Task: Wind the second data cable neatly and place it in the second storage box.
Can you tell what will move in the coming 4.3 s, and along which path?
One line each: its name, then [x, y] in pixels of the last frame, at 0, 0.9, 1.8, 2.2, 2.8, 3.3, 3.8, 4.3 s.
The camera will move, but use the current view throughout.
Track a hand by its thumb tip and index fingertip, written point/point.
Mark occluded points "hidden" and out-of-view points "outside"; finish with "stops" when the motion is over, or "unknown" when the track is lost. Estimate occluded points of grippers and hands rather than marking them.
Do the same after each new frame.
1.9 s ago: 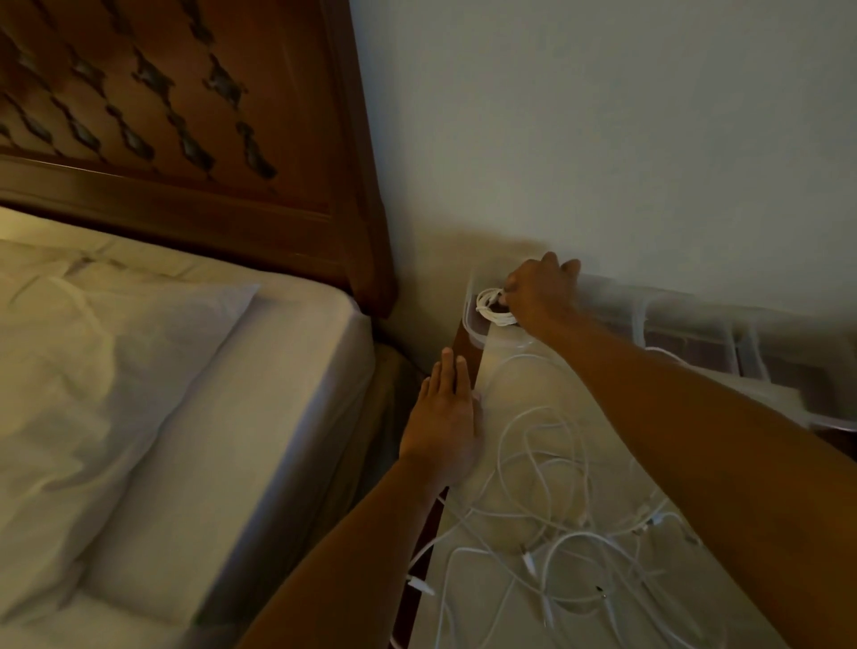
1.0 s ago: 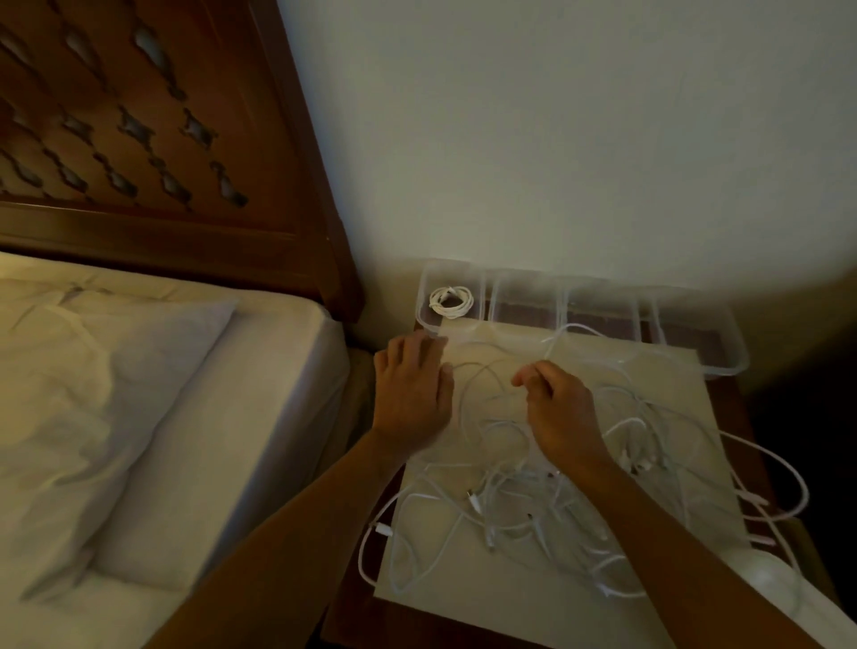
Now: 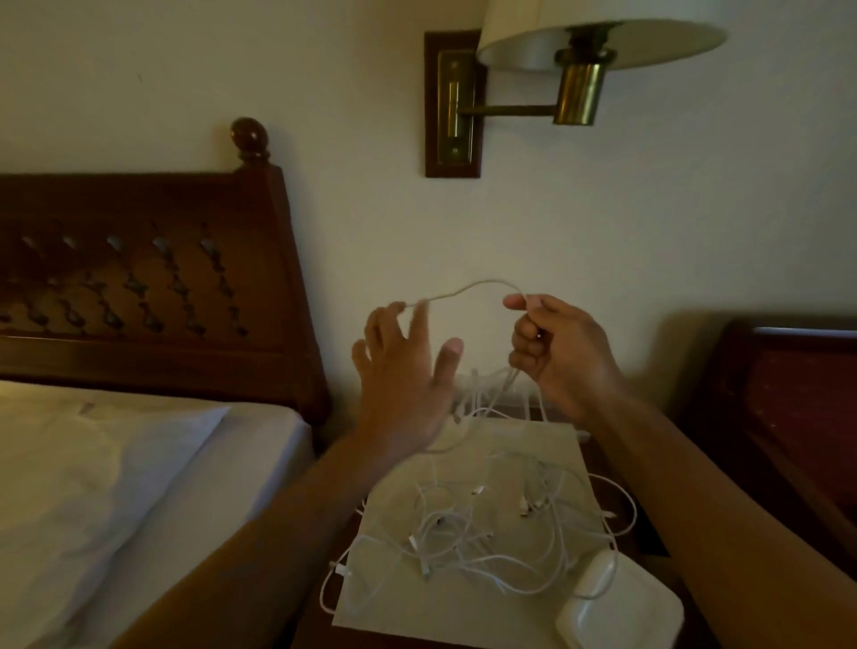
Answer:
white data cable: [489, 284] [532, 380] [491, 426] [487, 372] [503, 383] [487, 394] [500, 356] [494, 399]
left hand: [454, 334]/[428, 302] [530, 423]/[540, 443] [510, 370]/[559, 389] [494, 331]/[522, 338] [502, 355]/[495, 409] [495, 339]/[535, 352] [504, 354]/[517, 378] [502, 359]/[552, 401]
right hand: [534, 307]/[505, 305] [548, 327]/[523, 324] [521, 388]/[503, 368] [495, 423]/[474, 411] [517, 378]/[519, 382] [507, 397]/[478, 402] [473, 419]/[464, 421] [520, 360]/[506, 344]

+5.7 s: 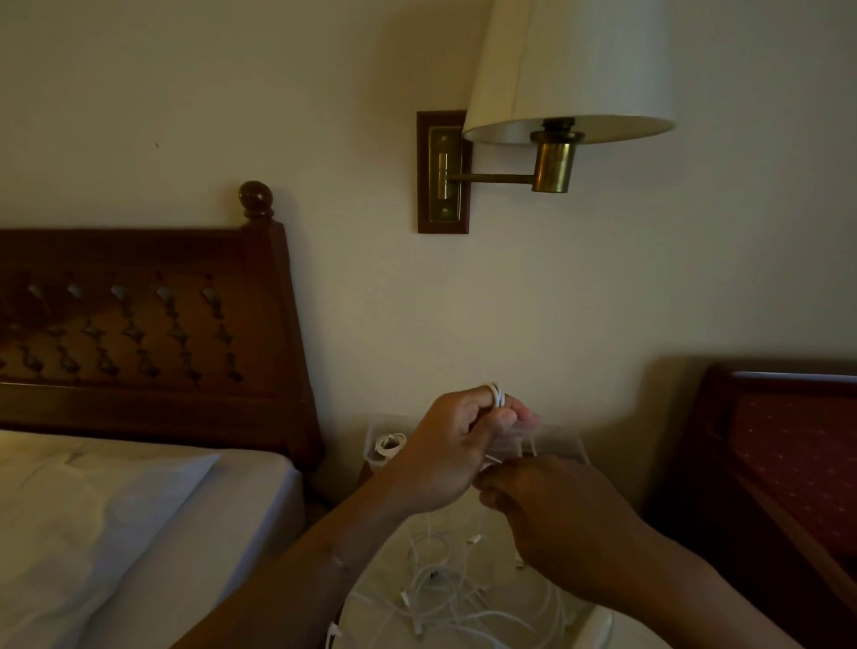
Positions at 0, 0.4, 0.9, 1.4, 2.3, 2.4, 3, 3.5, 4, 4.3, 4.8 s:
white data cable: [497, 399] [484, 410] [476, 421] [480, 439] [470, 410] [475, 417] [452, 408] [471, 417] [478, 447] [474, 433] [476, 450]
left hand: [502, 405]/[521, 415] [493, 404]/[512, 421] [492, 390]/[512, 408] [502, 404]/[524, 444] [478, 401]/[488, 427] [485, 403]/[493, 433] [455, 362]/[484, 377] [483, 375]/[509, 394] [495, 404]/[516, 441] [477, 392]/[505, 408] [505, 403]/[495, 465]
right hand: [475, 489]/[460, 472] [486, 467]/[461, 433] [487, 452]/[472, 450] [523, 404]/[513, 397] [500, 475]/[472, 467] [510, 452]/[488, 454] [519, 475]/[496, 480] [498, 476]/[469, 478] [523, 403]/[505, 398] [498, 474]/[471, 476] [507, 453]/[492, 455]

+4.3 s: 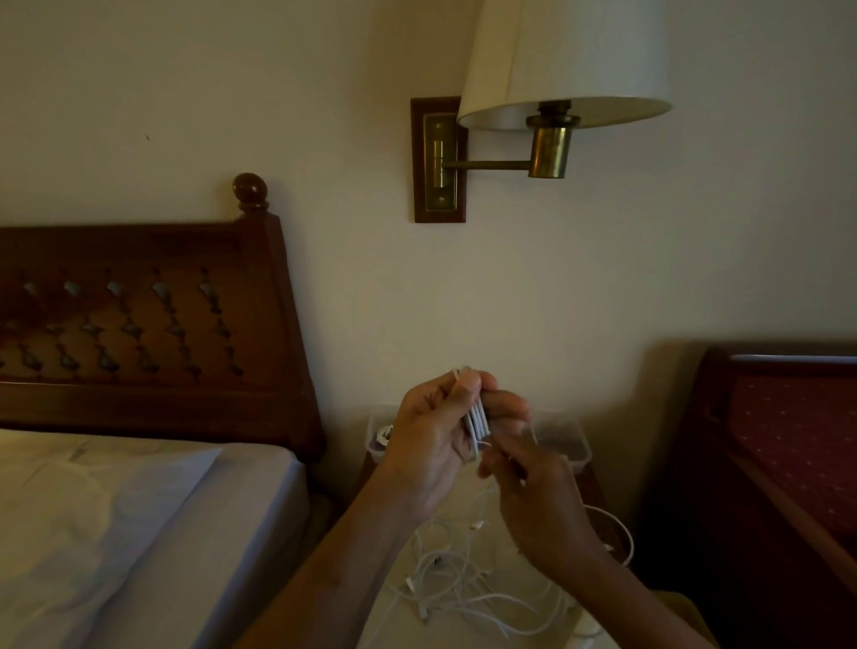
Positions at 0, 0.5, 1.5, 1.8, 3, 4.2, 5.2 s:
white data cable: [475, 419] [477, 436] [516, 423] [518, 420] [513, 409] [504, 436] [494, 413]
left hand: [478, 379]/[505, 394] [506, 389]/[496, 450] [484, 423]/[500, 417] [490, 420]/[490, 418] [491, 420]/[493, 408] [493, 408]/[505, 421] [480, 377]/[476, 394]
right hand: [499, 459]/[473, 461] [509, 438]/[494, 440] [536, 398]/[535, 394] [530, 398]/[533, 391] [531, 381]/[534, 376] [535, 386]/[529, 381] [489, 429]/[489, 370]

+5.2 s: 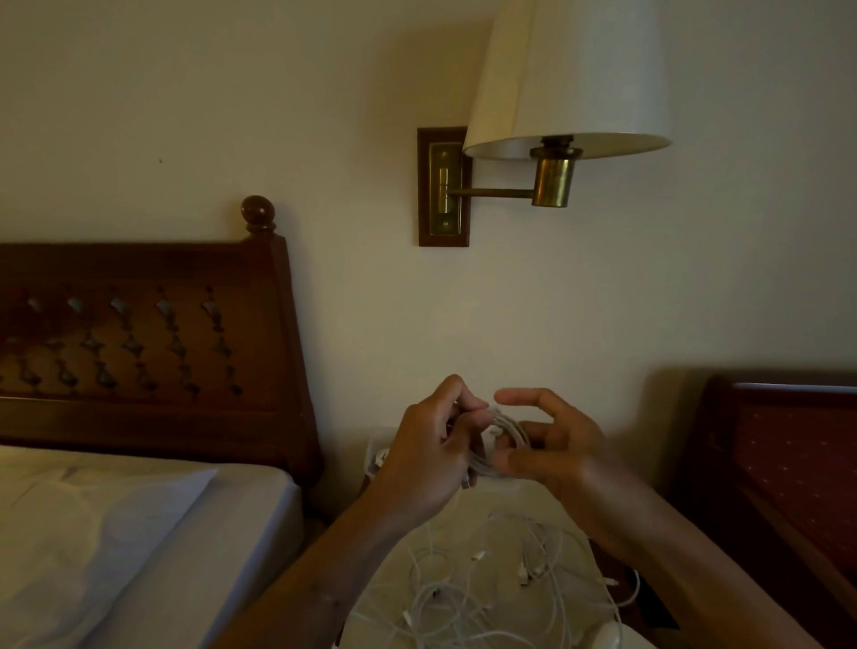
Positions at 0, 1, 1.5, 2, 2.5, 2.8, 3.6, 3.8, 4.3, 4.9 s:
white data cable: [498, 443] [527, 468] [526, 464] [524, 468] [512, 480] [531, 471] [504, 459] [506, 459] [517, 465] [515, 480]
left hand: [484, 405]/[480, 423] [512, 428]/[535, 436] [496, 425]/[535, 439] [501, 425]/[533, 438] [496, 439]/[527, 444] [504, 439]/[518, 464] [482, 456]/[482, 460] [488, 458]/[485, 441] [495, 441]/[496, 463] [481, 454]/[479, 461]
right hand: [494, 460]/[493, 398] [538, 436]/[533, 422] [558, 447]/[545, 444] [550, 450]/[539, 448] [529, 452]/[508, 453] [544, 448]/[526, 455] [530, 459]/[531, 465] [531, 465]/[530, 458] [529, 445]/[513, 416] [519, 450]/[511, 473]

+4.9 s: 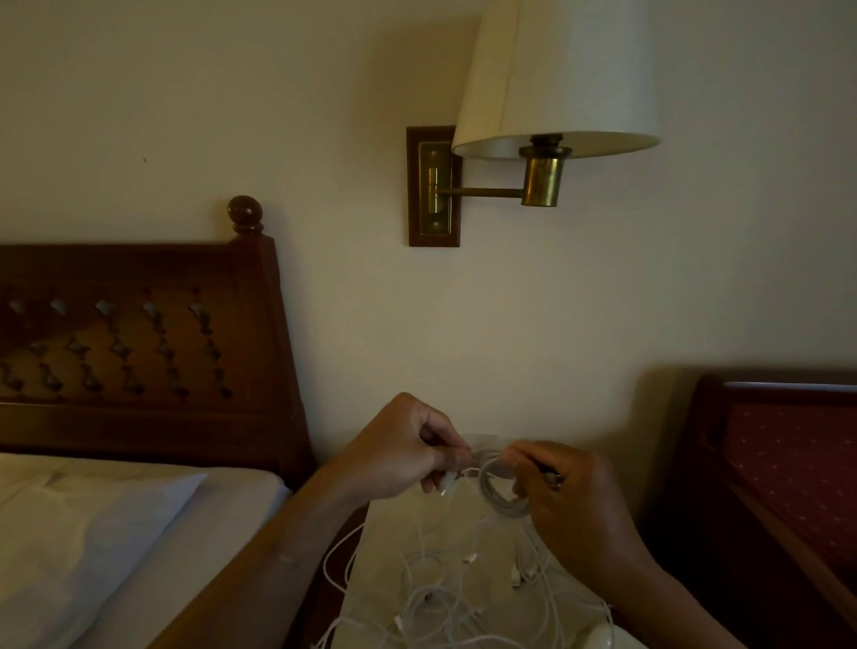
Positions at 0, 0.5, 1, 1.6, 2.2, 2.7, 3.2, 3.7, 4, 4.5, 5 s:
white data cable: [503, 483] [504, 480] [491, 475] [497, 475] [499, 473] [494, 472] [482, 469] [473, 465] [478, 473] [465, 483] [429, 486]
left hand: [469, 457]/[467, 464] [475, 454]/[479, 463] [477, 427]/[479, 440] [501, 449]/[506, 465] [445, 430]/[475, 437] [459, 432]/[475, 447] [447, 431]/[464, 431] [430, 440]/[446, 438] [434, 442]/[453, 449] [434, 448]/[454, 452] [400, 464]/[412, 462]
right hand: [508, 453]/[499, 476] [513, 446]/[501, 470] [494, 442]/[483, 455] [505, 439]/[489, 439] [505, 445]/[492, 452] [508, 443]/[495, 451] [506, 487]/[488, 449] [505, 468]/[523, 500] [513, 473]/[514, 494] [485, 475]/[477, 451] [444, 469]/[437, 484]

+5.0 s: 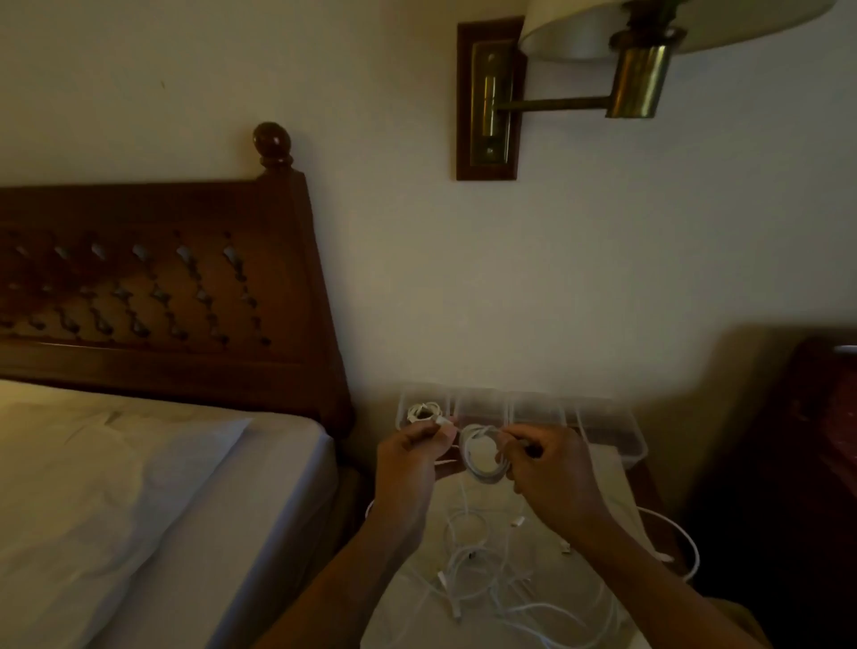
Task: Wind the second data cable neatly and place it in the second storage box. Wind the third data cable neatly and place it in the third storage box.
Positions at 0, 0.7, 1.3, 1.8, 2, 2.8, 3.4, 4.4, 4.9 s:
white data cable: [482, 452] [425, 414] [417, 418] stops
white data cable: hidden hidden hidden hidden hidden [442, 437] [482, 394] [533, 350] [524, 385]
left hand: [449, 426]/[461, 424] [407, 453]/[409, 443] [424, 490]/[403, 463] [423, 489]/[404, 460] [424, 489]/[404, 460] [423, 492]/[405, 464] [423, 438]/[420, 417] [499, 365]/[533, 392] [495, 294]/[519, 317]
right hand: [499, 434]/[491, 451] [440, 406]/[441, 417] [419, 417]/[430, 408] [423, 422]/[418, 420] [421, 417]/[425, 416] [433, 428]/[430, 431] [510, 399]/[495, 406] [590, 343]/[570, 369] [543, 474]/[531, 493]

